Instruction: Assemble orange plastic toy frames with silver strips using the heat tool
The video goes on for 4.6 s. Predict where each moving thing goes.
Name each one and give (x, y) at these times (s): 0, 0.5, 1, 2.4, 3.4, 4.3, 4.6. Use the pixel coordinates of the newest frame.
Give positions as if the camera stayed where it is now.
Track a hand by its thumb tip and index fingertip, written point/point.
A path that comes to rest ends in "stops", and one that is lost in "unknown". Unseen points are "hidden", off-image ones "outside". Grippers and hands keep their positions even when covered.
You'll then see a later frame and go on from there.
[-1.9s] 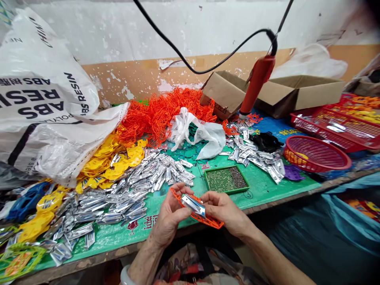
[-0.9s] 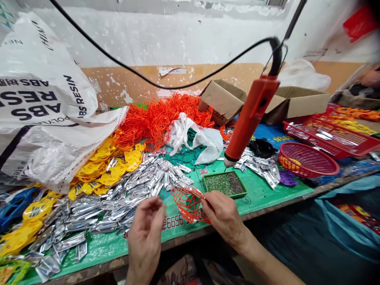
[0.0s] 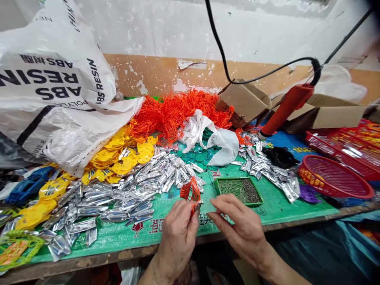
orange toy car frame with silver strips: (192, 193) (206, 203) (216, 209) (208, 208) (209, 211) stops
left hand: (198, 212)/(204, 213) (205, 226)/(214, 214) (213, 234)/(224, 216) (210, 223)/(216, 224) (206, 230)/(214, 228) (202, 230)/(210, 230) (203, 230)/(211, 231)
right hand: (211, 216)/(206, 207) (222, 225)/(214, 226) (227, 231)/(219, 233) (219, 225)/(216, 228) (221, 228)/(215, 233) (225, 232)/(217, 225) (223, 231)/(215, 224)

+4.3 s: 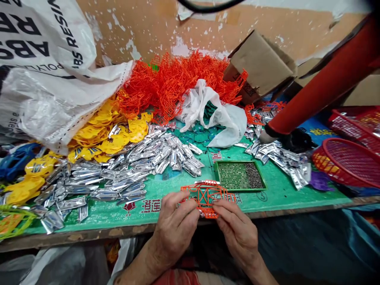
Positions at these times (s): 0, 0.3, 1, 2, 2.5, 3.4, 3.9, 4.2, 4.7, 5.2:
orange toy car frame with silver strips: (206, 197) (205, 197) (199, 201) (197, 208) (201, 205) (203, 202) (205, 202) (207, 203) (207, 205) (207, 206)
red corded electric screwdriver: (324, 81) (324, 81) (324, 81) (324, 81) (326, 69) (295, 131) (294, 131) (308, 128) (367, 121) (346, 127)
left hand: (194, 213)/(203, 215) (195, 215)/(203, 216) (199, 214)/(206, 220) (207, 203)/(204, 204) (208, 193)/(205, 195) (213, 192)/(210, 193) (214, 195)/(211, 194) (216, 197)/(216, 194) (219, 197)/(219, 195) (219, 198)/(220, 195)
right hand: (219, 215)/(212, 209) (218, 215)/(209, 208) (206, 213)/(200, 211) outside (260, 114)/(267, 91) (242, 151)/(248, 149) (242, 152)/(248, 150) (250, 149)/(255, 148) (252, 166)/(261, 142) (237, 171)/(244, 153)

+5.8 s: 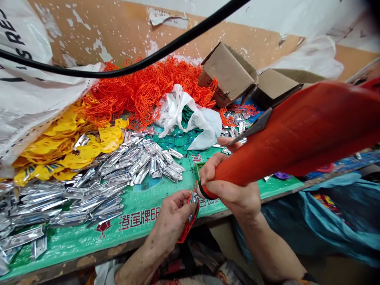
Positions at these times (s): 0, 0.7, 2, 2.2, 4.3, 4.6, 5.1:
orange toy car frame with silver strips: (190, 214) (186, 205) (192, 205) (191, 205) hidden (170, 193) (173, 213)
red corded electric screwdriver: (291, 139) (265, 134) (283, 140) (278, 139) (279, 137) (281, 143) (318, 136)
left hand: (203, 202)/(202, 198) (189, 196)/(185, 198) (194, 196)/(192, 197) (195, 196)/(193, 197) unknown
right hand: (203, 184)/(210, 166) (220, 155)/(226, 155) (210, 189)/(219, 156) (205, 189)/(213, 154) (219, 170)/(224, 170) (222, 176)/(227, 178) (234, 185)/(238, 183)

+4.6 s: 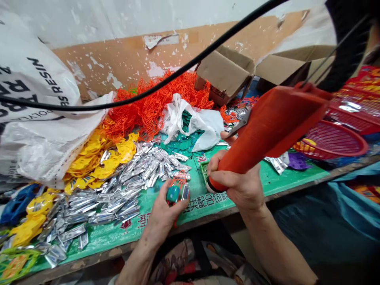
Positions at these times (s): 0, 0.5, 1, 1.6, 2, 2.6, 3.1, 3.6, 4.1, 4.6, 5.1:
orange toy car frame with silver strips: (178, 192) (178, 209) (182, 217) (182, 220) (183, 220) (183, 220) (183, 218) (175, 215) stops
red corded electric screwdriver: (264, 133) (287, 121) (286, 116) (283, 119) (284, 119) (286, 120) (287, 118) (295, 126) (266, 148) (276, 143) (272, 143)
left hand: (188, 199)/(178, 180) (178, 205)/(179, 193) (176, 205)/(181, 199) (173, 207)/(175, 201) (174, 206)/(178, 198) (175, 205)/(179, 199) (178, 200)/(179, 194) (170, 200)/(173, 195) (166, 198)/(166, 197) (167, 199)/(166, 199) (167, 201)/(167, 198)
right hand: (212, 171)/(217, 172) (212, 176)/(218, 174) (208, 176)/(216, 168) (206, 179)/(211, 174) (204, 182)/(210, 176) (204, 180)/(212, 177) (198, 182)/(208, 176) (215, 178)/(222, 172) (216, 191)/(214, 171) (213, 192)/(216, 144) (215, 192)/(219, 146)

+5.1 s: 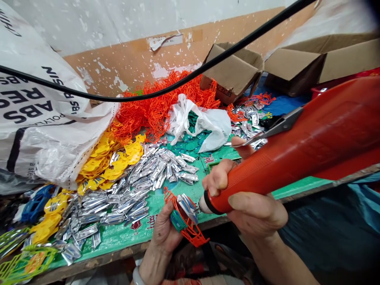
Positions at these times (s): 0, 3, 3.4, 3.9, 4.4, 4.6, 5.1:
orange toy car frame with silver strips: (185, 217) (164, 228) (137, 240) (144, 239) (168, 242) (170, 221) (173, 203)
red corded electric screwdriver: (297, 146) (256, 58) stops
yellow plastic toy hood: hidden (111, 159) (127, 154) (112, 231) (142, 229) (150, 233) (174, 206)
left hand: (176, 203)/(176, 200) (153, 220)/(160, 206) (128, 231)/(135, 208) (142, 226)/(149, 204) (168, 229)/(170, 219) (173, 230)/(181, 206) (177, 218)/(182, 189)
right hand: (233, 198)/(233, 148) (197, 158)/(205, 131) (135, 166)/(133, 162) (154, 201)/(147, 208) (168, 215)/(166, 196) (175, 231)/(167, 203) (185, 220)/(188, 181)

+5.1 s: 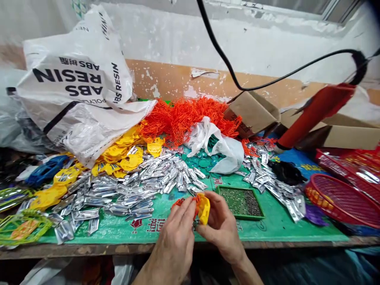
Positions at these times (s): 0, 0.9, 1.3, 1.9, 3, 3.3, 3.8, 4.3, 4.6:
orange toy car frame with silver strips: (187, 209) (191, 212) (190, 210) (195, 254) (203, 257) (205, 255) (207, 259) (211, 262) (210, 261)
red corded electric screwdriver: (313, 113) (313, 113) (313, 113) (313, 113) (313, 113) (298, 122) (284, 154) (280, 166) (279, 166)
yellow plastic toy hood: (203, 208) (215, 210) (214, 212) (204, 221) (214, 219) (214, 218) (216, 221) stops
left hand: (185, 226)/(199, 198) (196, 237)/(214, 218) (197, 235)/(215, 216) (203, 245)/(201, 203) (214, 227)/(217, 230) (214, 224)/(215, 229) (215, 229)/(215, 230) stops
right hand: (199, 228)/(206, 193) (210, 247)/(214, 194) (207, 247)/(210, 198) (202, 212)/(194, 202) (272, 192)/(283, 173) (281, 130)/(290, 114) (244, 163)/(249, 157) (242, 174)/(245, 173) (242, 175)/(246, 174)

